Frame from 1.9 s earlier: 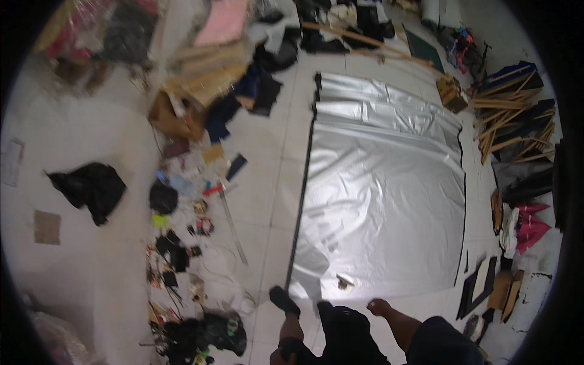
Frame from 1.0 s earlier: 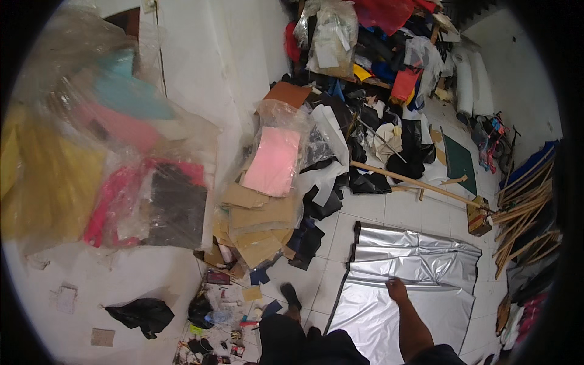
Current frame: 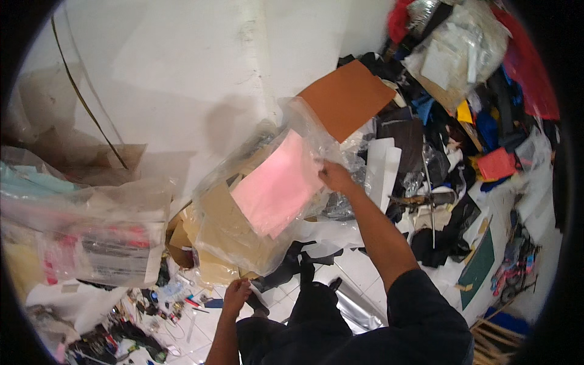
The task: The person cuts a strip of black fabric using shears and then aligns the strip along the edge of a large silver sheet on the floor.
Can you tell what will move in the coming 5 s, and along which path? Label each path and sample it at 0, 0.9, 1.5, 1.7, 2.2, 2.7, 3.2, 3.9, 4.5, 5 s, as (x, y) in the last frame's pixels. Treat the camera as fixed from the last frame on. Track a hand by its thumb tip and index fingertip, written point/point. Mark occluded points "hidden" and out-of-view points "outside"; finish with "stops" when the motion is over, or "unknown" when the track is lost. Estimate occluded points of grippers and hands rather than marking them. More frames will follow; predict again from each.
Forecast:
clear plastic bag with pink sheets: (278, 184) (290, 257) (301, 266) (302, 266) (290, 267) (281, 274) (285, 265) (283, 240) (274, 190) (273, 198)
left hand: (244, 282)/(245, 280) (331, 253)/(332, 248) (354, 292)/(356, 290) (356, 303)/(360, 297) (363, 310)/(372, 299) (359, 309)/(360, 296) (347, 296)/(350, 286) (308, 241)/(308, 231) (322, 182)/(308, 170) outside
right hand: (317, 178)/(317, 160) (297, 232)/(306, 214) (307, 222)/(312, 215) (307, 227)/(308, 226) (273, 222)/(272, 218) (253, 225)/(249, 226) (259, 222)/(258, 218) (299, 199)/(297, 198) (311, 154)/(306, 156) (364, 150)/(369, 149)

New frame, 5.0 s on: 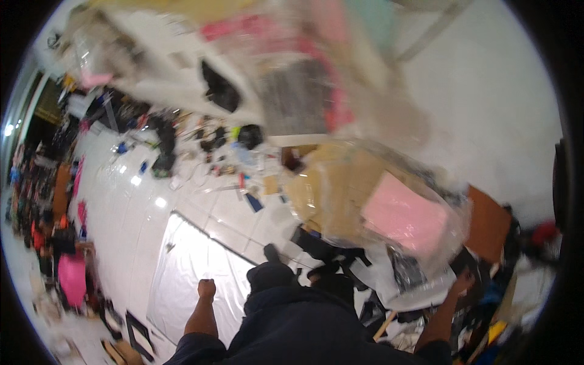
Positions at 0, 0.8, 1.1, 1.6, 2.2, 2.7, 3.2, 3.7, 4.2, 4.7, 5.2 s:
small black rectangular template: (465, 266) (278, 187) (261, 171) (131, 154) (123, 190) (106, 251) (114, 272) (152, 292) (167, 300) (166, 299) (161, 277)
metal bulldog clip: (170, 246) (170, 246) (170, 246) (170, 246) (170, 246) (170, 246) (170, 246) (170, 246) (187, 239) (179, 244) (157, 278)
left hand: (219, 279)/(217, 280) (167, 258)/(171, 260) (188, 273)/(193, 278) (163, 243)/(168, 245) (124, 266)/(128, 267) (119, 259)/(123, 260) (110, 256)/(113, 255) (158, 258)/(162, 257) (189, 237)/(193, 235) (186, 239)/(189, 235) (166, 275)/(168, 275)
right hand: (469, 270)/(470, 273) (269, 184)/(276, 177) (249, 169)/(253, 160) (124, 153)/(128, 150) (117, 189)/(118, 186) (100, 247)/(104, 246) (106, 272)/(109, 271) (144, 292)/(145, 292) (160, 297)/(160, 298) (160, 297)/(160, 297) (154, 279)/(157, 282)

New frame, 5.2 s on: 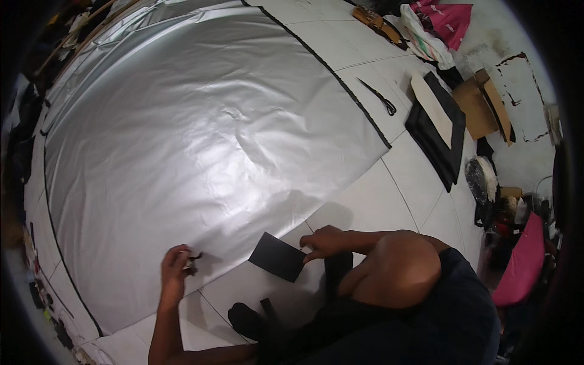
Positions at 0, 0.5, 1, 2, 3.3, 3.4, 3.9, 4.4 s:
metal bulldog clip: (191, 261) (261, 248) (380, 226) stops
large silver fabric sheet with black backing: (196, 141) (196, 141) (208, 139) (196, 152) (181, 121) (189, 115) (191, 113) (198, 114)
left hand: (186, 253)/(188, 248) (233, 259)/(239, 253) (165, 299)/(161, 284) (141, 336)/(137, 329) (143, 268)/(126, 261) (144, 266)/(128, 261) (139, 275)/(126, 271) (137, 278)/(124, 274)
right hand: (306, 259)/(305, 245) (275, 257)/(266, 246) (365, 196)/(362, 180) (395, 151)/(395, 138) (332, 123)/(336, 113) (365, 118)/(372, 112) (361, 95)/(361, 92) (326, 129)/(332, 109)

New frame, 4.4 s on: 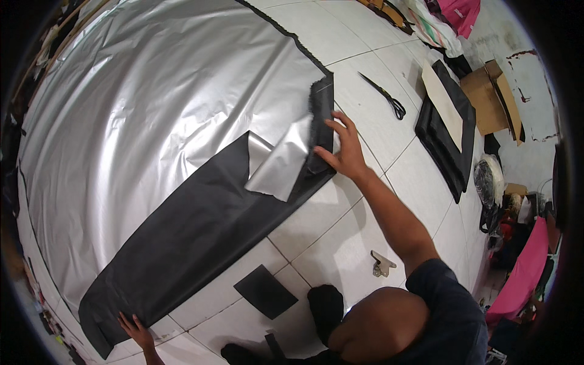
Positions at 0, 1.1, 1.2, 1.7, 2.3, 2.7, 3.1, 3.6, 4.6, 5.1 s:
small black rectangular template: (266, 292) (266, 292) (266, 292) (266, 292) (266, 292) (266, 292) (266, 292) (267, 298) (273, 204) (270, 211)
large silver fabric sheet with black backing: (164, 132) (172, 119) (167, 123) (122, 151) (101, 224) (98, 229) (97, 226) (134, 184) (147, 175) (153, 160)
left hand: (132, 317)/(120, 312) (134, 314)/(120, 311) (135, 315)/(121, 312) (126, 324)/(116, 328) (124, 352)/(128, 346) (127, 356)/(131, 354) (135, 350)/(138, 349) (155, 330)/(135, 327) (162, 323)/(140, 318) (154, 322)/(133, 317)
right hand: (315, 154)/(323, 125) (380, 130)/(390, 138) (377, 137)/(386, 146) (345, 164)/(340, 163) (346, 182)/(359, 164) (331, 192)/(334, 173) (324, 205)/(330, 187) (280, 299)/(286, 274) (288, 216)/(297, 202) (289, 219)/(299, 207)

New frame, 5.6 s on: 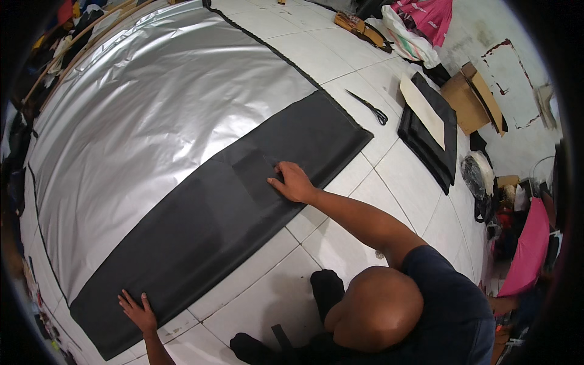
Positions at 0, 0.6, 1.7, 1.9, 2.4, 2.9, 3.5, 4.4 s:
small black rectangular template: (258, 173) (284, 176) (355, 157) (353, 157) (356, 151) (331, 130) (339, 133) (339, 133)
large silver fabric sheet with black backing: (169, 146) (169, 146) (186, 135) (186, 135) (188, 133) (190, 134) (205, 127) (211, 118)
left hand: (142, 296)/(124, 291) (170, 301)/(151, 294) (174, 309)/(154, 301) (172, 309)/(152, 301) (175, 309)/(150, 301) (171, 310)/(151, 302) (171, 309)/(151, 300) (118, 282)/(106, 289)
right hand: (271, 180)/(279, 171) (294, 180)/(302, 181) (354, 164)/(360, 166) (352, 167)/(360, 168) (356, 156)/(358, 161) (326, 143)/(330, 146) (359, 138)/(358, 139) (356, 125)/(366, 127)

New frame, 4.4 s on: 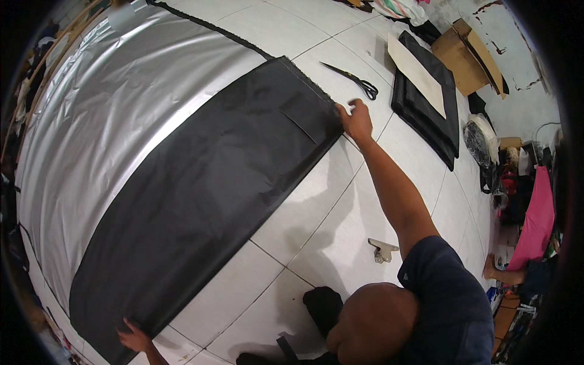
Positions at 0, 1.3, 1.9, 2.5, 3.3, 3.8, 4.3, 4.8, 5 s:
small black rectangular template: (306, 118) (306, 118) (315, 127) (350, 154) (347, 144) (307, 117) (388, 203) (393, 207) hidden
large silver fabric sheet with black backing: (155, 141) (157, 162) (162, 154) (161, 158) (160, 153) (165, 152) (158, 160) (125, 204) (106, 230)
left hand: (124, 320)/(116, 328) (164, 340)/(147, 337) (153, 331)/(136, 327) (152, 330)/(135, 326) (153, 330)/(136, 324) (153, 331)/(137, 327) (152, 331)/(136, 326) outside/(168, 364) (154, 363)/(162, 363)
right hand: (339, 105)/(352, 105) (371, 143)/(370, 150) (338, 141)/(336, 124) (360, 173)/(351, 161) (333, 147)/(329, 134) (305, 133)/(305, 117) (378, 225)/(388, 210) (343, 188)/(338, 187) (347, 176)/(340, 177)

